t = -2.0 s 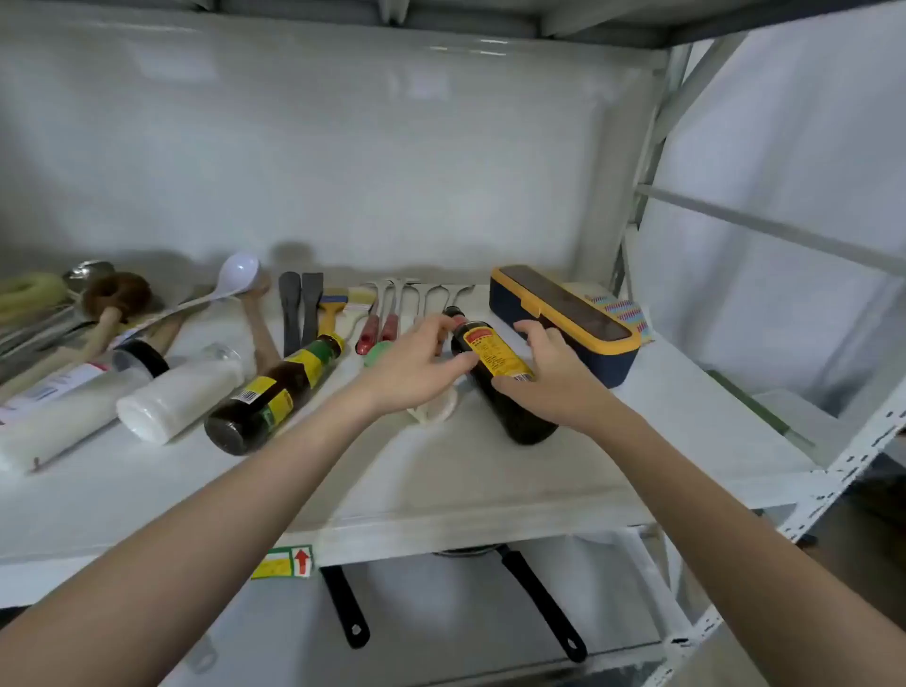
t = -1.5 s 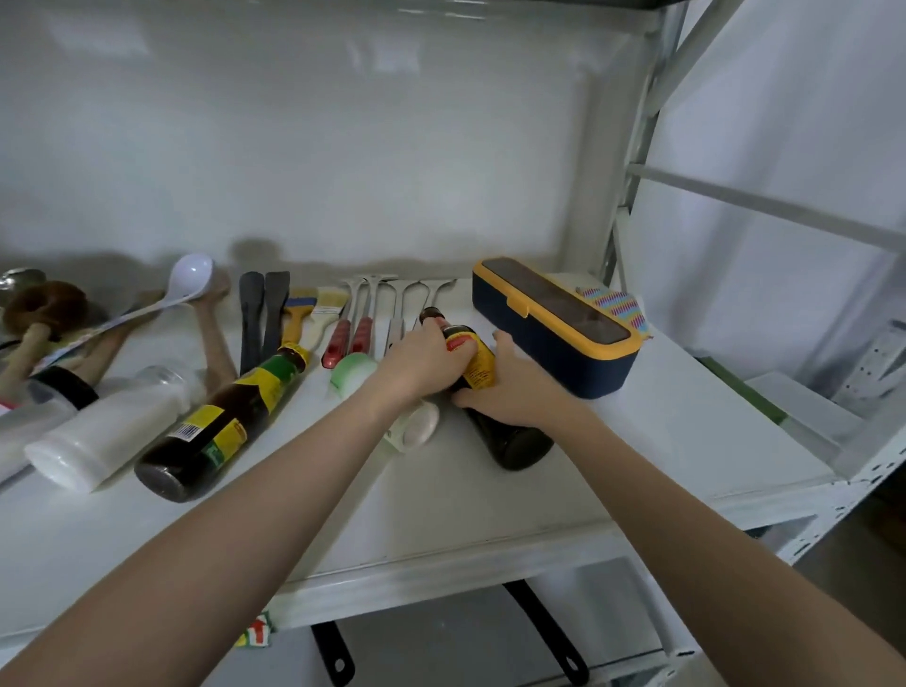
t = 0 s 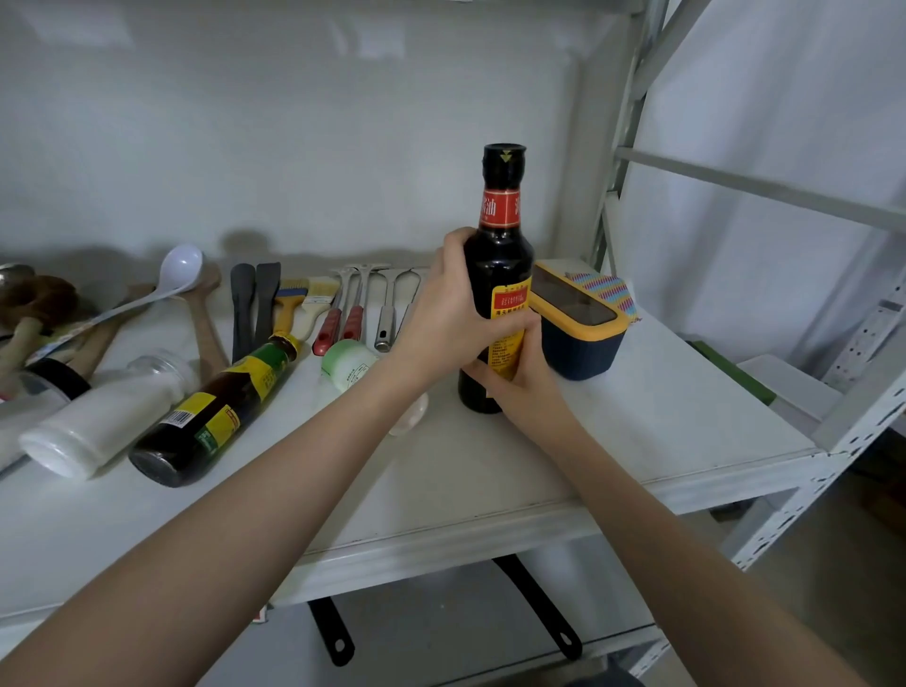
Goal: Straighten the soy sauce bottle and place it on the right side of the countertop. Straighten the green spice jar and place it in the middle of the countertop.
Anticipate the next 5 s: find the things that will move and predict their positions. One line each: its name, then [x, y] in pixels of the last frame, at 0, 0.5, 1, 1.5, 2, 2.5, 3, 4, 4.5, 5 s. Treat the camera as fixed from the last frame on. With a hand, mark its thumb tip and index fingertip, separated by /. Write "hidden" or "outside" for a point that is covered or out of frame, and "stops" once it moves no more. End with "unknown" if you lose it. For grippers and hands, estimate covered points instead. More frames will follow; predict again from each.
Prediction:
large soy sauce bottle with red and yellow label: [497, 295] [490, 292] [490, 291] [490, 298] [490, 294] [492, 295] [489, 289] [481, 284] stops
left hand: [536, 316]/[484, 233] [492, 255]/[467, 240] [533, 256]/[483, 236] [509, 245]/[495, 220] [496, 255]/[497, 230] [523, 259]/[474, 230] [512, 333]/[473, 269] [417, 300]/[402, 278] [345, 344]/[340, 339] [334, 317]/[332, 319]
right hand: [467, 363]/[503, 303] [463, 362]/[502, 295] [440, 330]/[498, 278] [483, 331]/[503, 271] [483, 339]/[514, 279] [449, 359]/[501, 291] [465, 360]/[492, 311] [469, 325]/[517, 289] [345, 401]/[375, 343] [360, 371]/[388, 350]

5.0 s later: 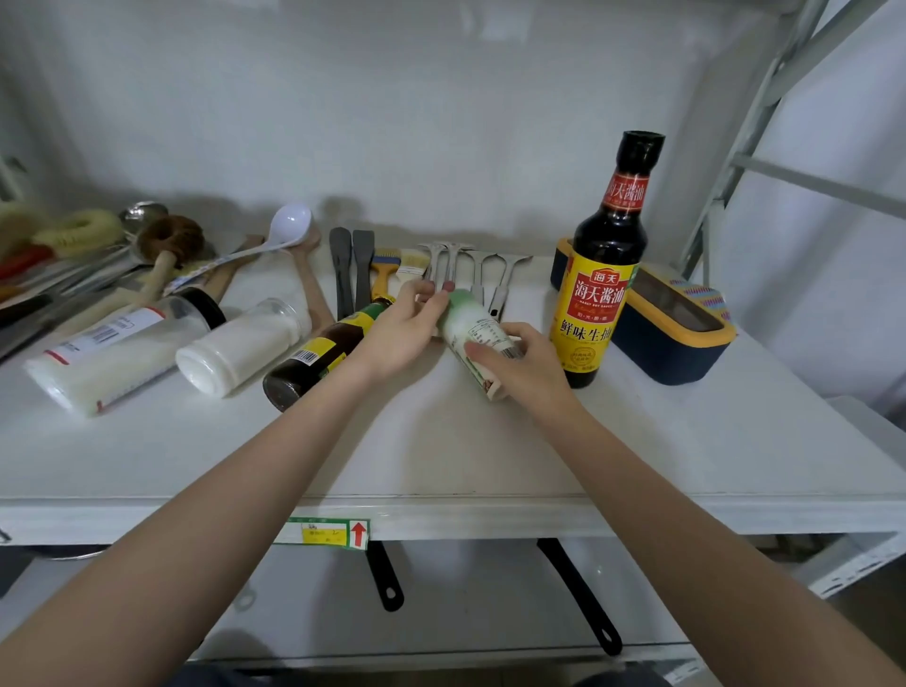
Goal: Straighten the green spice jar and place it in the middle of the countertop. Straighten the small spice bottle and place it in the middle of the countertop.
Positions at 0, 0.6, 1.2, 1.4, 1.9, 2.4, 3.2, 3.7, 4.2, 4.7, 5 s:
small sauce bottle with yellow cap: [328, 353] [328, 353] [328, 353] [328, 353] [328, 353] [328, 353] [328, 353] [341, 351] [359, 342] [378, 298] [376, 304]
left hand: [453, 287]/[440, 289] [491, 275]/[476, 247] [510, 311]/[479, 264] [506, 301]/[480, 263] [513, 293]/[492, 265] [517, 294]/[492, 266] [424, 288]/[433, 262] [353, 347]/[331, 308] [367, 363]/[348, 304] [367, 348]/[347, 263] [344, 262]/[359, 251]
right hand: [467, 341]/[489, 326] [472, 336]/[471, 320] [453, 360]/[477, 317] [457, 363]/[480, 323] [470, 358]/[491, 321] [474, 357]/[495, 325] [477, 282]/[485, 238] [367, 334]/[375, 313] [354, 341]/[372, 325] [325, 298]/[366, 272] [348, 323]/[353, 275]

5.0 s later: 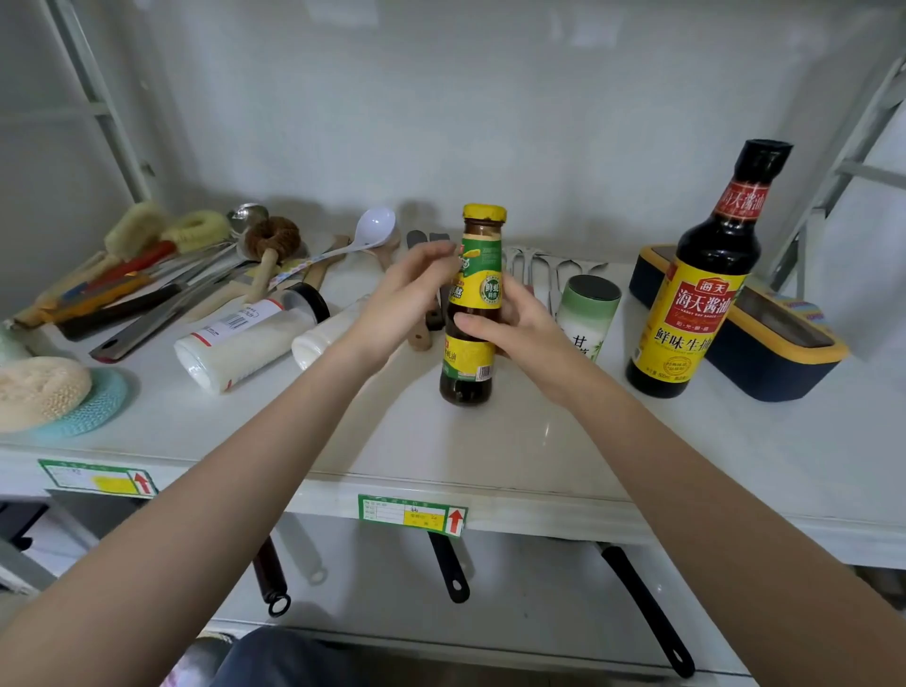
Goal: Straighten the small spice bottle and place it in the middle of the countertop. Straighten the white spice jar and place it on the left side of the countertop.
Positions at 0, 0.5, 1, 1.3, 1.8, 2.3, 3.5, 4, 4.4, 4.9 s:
small sauce bottle with yellow cap: [474, 305] [468, 297] [484, 296] [486, 296] [489, 297] [496, 296] stops
white spice jar with orange label: [324, 337] [324, 337] [324, 337] [324, 337] [324, 337] [324, 337] [358, 322] [364, 315] [380, 321] [381, 327]
left hand: [456, 264]/[466, 254] [488, 253]/[474, 249] [517, 259]/[487, 245] [518, 267]/[487, 247] [491, 351]/[482, 304] [499, 351]/[489, 300] [378, 347]/[349, 290] [373, 328]/[344, 284] [389, 311]/[363, 266] [393, 300]/[386, 268]
right hand: [454, 322]/[457, 277] [449, 335]/[471, 289] [453, 358]/[474, 316] [459, 358]/[480, 316] [474, 361]/[493, 322] [475, 364]/[497, 320] [377, 337]/[387, 305] [373, 320]/[394, 310] [388, 330]/[397, 292] [366, 369]/[395, 304]

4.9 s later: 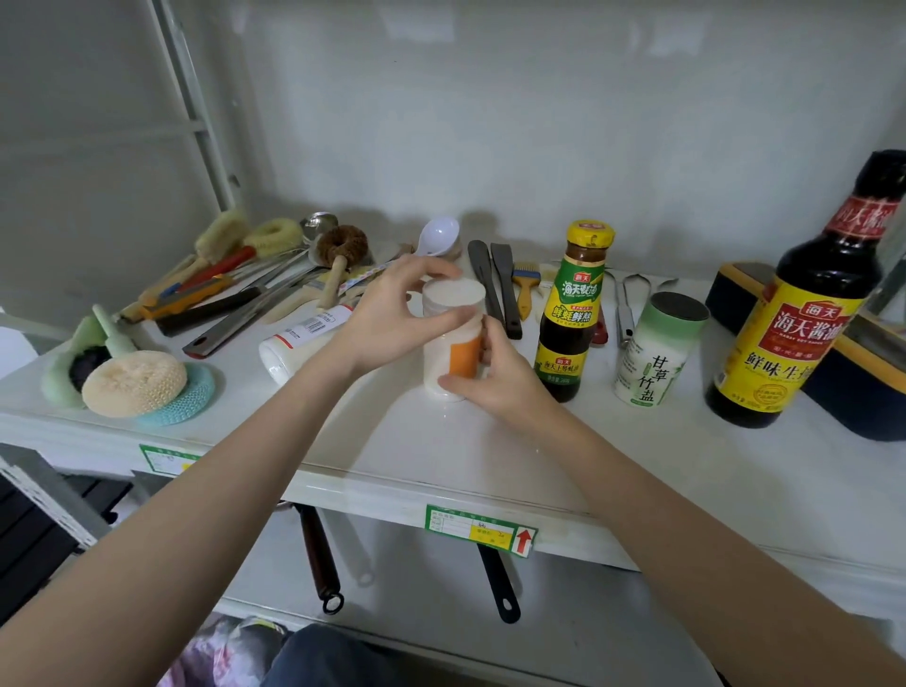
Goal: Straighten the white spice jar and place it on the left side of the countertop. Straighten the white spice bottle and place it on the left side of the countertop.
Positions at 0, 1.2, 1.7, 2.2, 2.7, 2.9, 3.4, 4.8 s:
white spice bottle with black cap and red label: [309, 343] [309, 343] [309, 343] [309, 343] [309, 343] [327, 340] [339, 341] [364, 319]
left hand: [469, 311]/[462, 280] [475, 299]/[466, 268] [478, 297]/[470, 271] [467, 287]/[462, 255] [367, 300]/[351, 265] [347, 331]/[318, 295] [347, 337]/[320, 323] [386, 338]/[334, 270]
right hand: [436, 378]/[464, 315] [446, 372]/[478, 324] [450, 372]/[481, 325] [445, 358]/[486, 297] [387, 295]/[380, 263] [356, 333]/[358, 312] [352, 318]/[382, 324] [325, 270]/[370, 214]

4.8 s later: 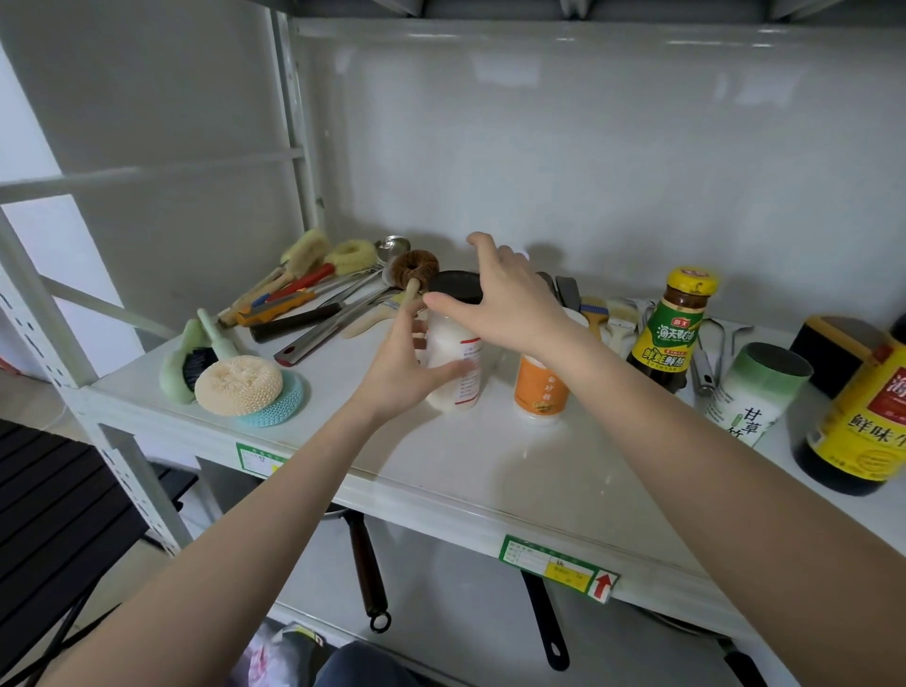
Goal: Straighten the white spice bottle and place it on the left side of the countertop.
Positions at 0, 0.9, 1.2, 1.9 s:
left hand: [470, 364]/[424, 295] [487, 382]/[453, 307] [488, 392]/[457, 303] [479, 389]/[455, 322]
right hand: [427, 296]/[468, 247] [434, 307]/[474, 251] [456, 320]/[462, 254] [440, 319]/[454, 264]

